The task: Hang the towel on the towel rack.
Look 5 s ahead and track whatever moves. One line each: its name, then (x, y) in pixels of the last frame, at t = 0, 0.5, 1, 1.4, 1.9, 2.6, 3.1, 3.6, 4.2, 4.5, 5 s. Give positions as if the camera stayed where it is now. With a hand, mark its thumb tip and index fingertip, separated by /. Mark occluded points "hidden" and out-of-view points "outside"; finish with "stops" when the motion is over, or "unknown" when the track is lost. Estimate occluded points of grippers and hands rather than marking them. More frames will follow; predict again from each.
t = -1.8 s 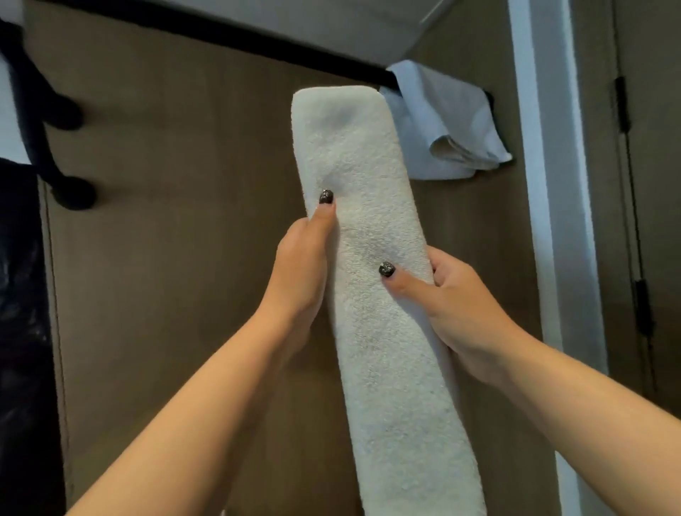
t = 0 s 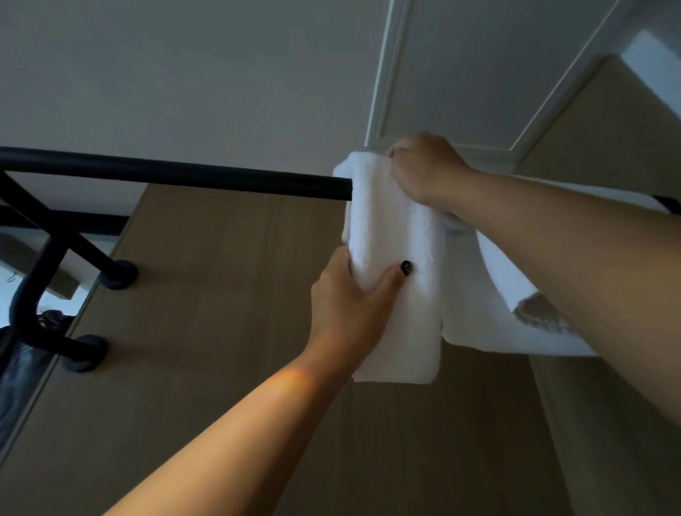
white hand towel: (396, 255) (401, 249) (404, 245) (403, 235) (403, 244) (369, 242) (376, 231) (400, 248) (400, 248) (400, 248) hidden
left hand: (405, 262)/(378, 257) (406, 242)/(372, 240) (410, 243)/(370, 248) (371, 256)/(385, 268) (379, 271)/(396, 273) (393, 295)/(395, 288) (377, 231)/(365, 277) (82, 352)/(105, 272) unknown
right hand: (402, 162)/(389, 173) (350, 160)/(362, 187) (357, 157)/(376, 179) (349, 140)/(375, 167) (364, 162)/(368, 179) (391, 242)/(389, 185) (417, 277)/(403, 200) (206, 374)/(242, 201) unknown

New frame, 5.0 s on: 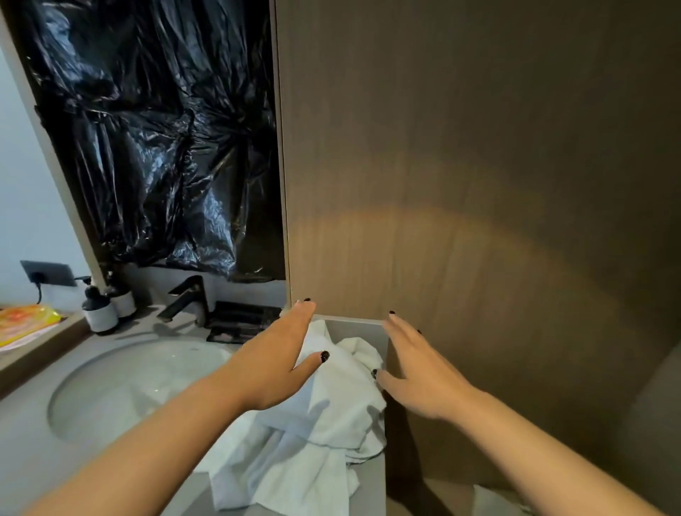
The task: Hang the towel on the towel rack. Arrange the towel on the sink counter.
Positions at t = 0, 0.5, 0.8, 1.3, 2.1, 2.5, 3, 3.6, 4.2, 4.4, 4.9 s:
white hand towel: (325, 399) (325, 399) (313, 392) (304, 364) (352, 448) outside outside outside outside outside outside
left hand: (328, 348)/(316, 293) (269, 418)/(263, 372) (255, 428)/(251, 382) (254, 396)/(258, 391) (310, 404)/(304, 386) outside/(322, 508) outside/(190, 503) outside (84, 479)/(120, 459) (88, 493)/(117, 502) outside
right hand: (373, 366)/(381, 311) (306, 419)/(308, 375) (283, 453)/(301, 412) (321, 339)/(318, 348) (401, 449)/(393, 420) outside/(337, 508) outside outside outside outside outside

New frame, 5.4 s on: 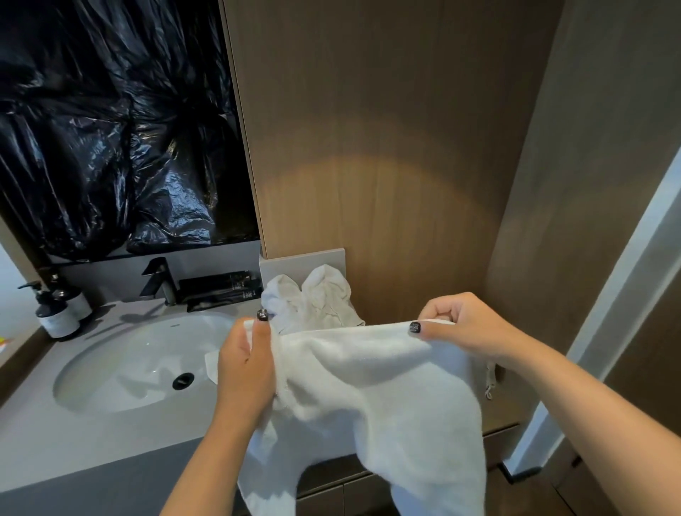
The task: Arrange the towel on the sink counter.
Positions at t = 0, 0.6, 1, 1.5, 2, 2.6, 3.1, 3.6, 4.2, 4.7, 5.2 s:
white hand towel: (372, 404) (373, 420) (363, 420) (363, 403) (374, 405) (372, 410) (352, 425) (366, 442) (353, 430) (380, 417) (360, 381)
left hand: (261, 318)/(271, 341) (315, 313)/(312, 345) (246, 331)/(252, 356) (332, 310)/(333, 338) (284, 319)/(285, 348) (334, 321)/(331, 346) (352, 334)/(364, 318) (355, 339)/(365, 323) (358, 319)/(373, 299) (349, 293)/(364, 268) (269, 259)/(285, 233)
right hand: (410, 329)/(419, 337) (367, 332)/(390, 347) (408, 335)/(438, 346) (349, 325)/(364, 331) (423, 331)/(426, 340) (399, 356)/(379, 331) (365, 340)/(365, 345) (356, 349)/(368, 351) (372, 324)/(377, 327) (374, 314)/(388, 334) (428, 349)/(479, 353)

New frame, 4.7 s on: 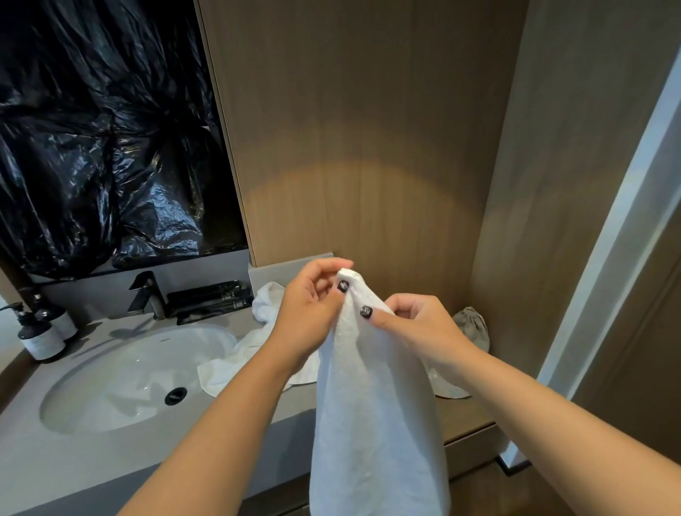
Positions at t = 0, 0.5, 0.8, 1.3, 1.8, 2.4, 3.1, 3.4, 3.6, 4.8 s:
white hand towel: (375, 410) (354, 378) (356, 371) (368, 356) (361, 353) (370, 374) (315, 348) (303, 335) (304, 344) (300, 342)
left hand: (339, 292)/(352, 267) (258, 265)/(273, 239) (248, 286)/(266, 269) (255, 311)/(262, 295) (238, 304)/(230, 272) (223, 334)/(230, 317) (209, 309)/(214, 303) (216, 298)/(218, 295) (225, 314)/(222, 316) (276, 358)/(274, 339)
right hand: (363, 311)/(378, 329) (417, 342)/(466, 344) (441, 317)/(479, 332) (466, 265)/(469, 268) (457, 249)/(455, 244) (434, 278)/(442, 278) (368, 253)/(367, 262) (345, 255)/(343, 256) (335, 278)/(338, 275) (306, 336)/(307, 317)

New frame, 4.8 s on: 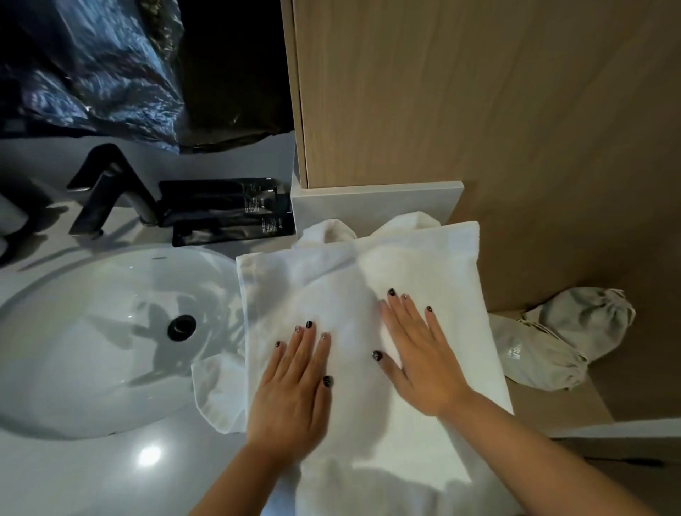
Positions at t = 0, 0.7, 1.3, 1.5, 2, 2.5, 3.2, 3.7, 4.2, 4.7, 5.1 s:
white hand towel: (367, 356) (388, 412) (366, 431) (365, 422) (372, 404) (356, 412) (387, 461) (369, 477) (359, 360) (359, 324) (366, 322)
left hand: (323, 378)/(323, 335) outside/(237, 501) outside/(259, 508) outside (275, 513)/(278, 514) outside (155, 494)/(157, 462) (162, 485)/(157, 507) (203, 315)/(213, 309) (247, 280)/(248, 267) (252, 276)/(259, 270)
right hand: (380, 348)/(384, 303) outside/(359, 508) outside/(295, 481) (300, 506)/(301, 479) outside/(308, 481) outside/(454, 465) (653, 513)/(640, 507) (633, 507)/outside (546, 301)/(537, 299) (463, 259)/(460, 262) (466, 253)/(461, 257)

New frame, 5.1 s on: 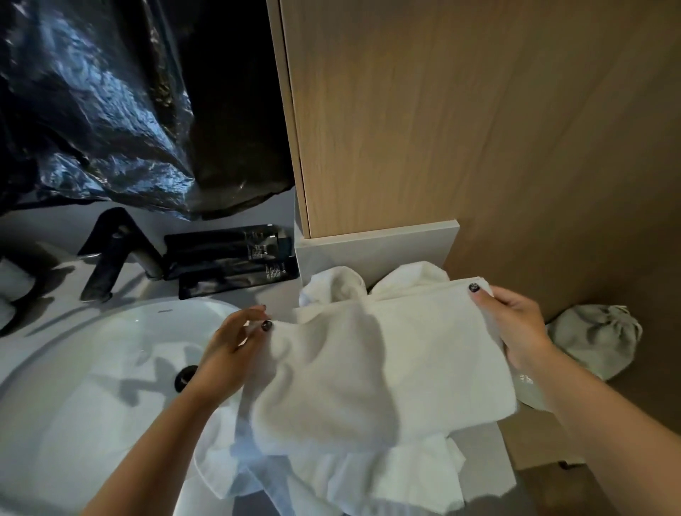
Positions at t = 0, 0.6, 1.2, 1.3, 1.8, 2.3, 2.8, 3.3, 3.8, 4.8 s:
white hand towel: (378, 367) (382, 469) outside (361, 489) (358, 473) (357, 464) (361, 463) (356, 463) (361, 467) (353, 456)
left hand: (261, 328)/(267, 321) (196, 426)/(206, 430) (201, 463)/(218, 449) (199, 436)/(215, 422) (294, 468)/(276, 419) (312, 475)/(287, 418) (335, 496)/(319, 438) outside/(281, 478) outside/(336, 482) outside
right hand: (470, 290)/(465, 293) (593, 368)/(572, 373) (515, 402)/(505, 409) (500, 373)/(491, 376) (394, 433)/(377, 394) (406, 421)/(423, 360) (350, 496)/(345, 438) (404, 499)/(421, 421) outside/(366, 468) (450, 501)/(396, 457)

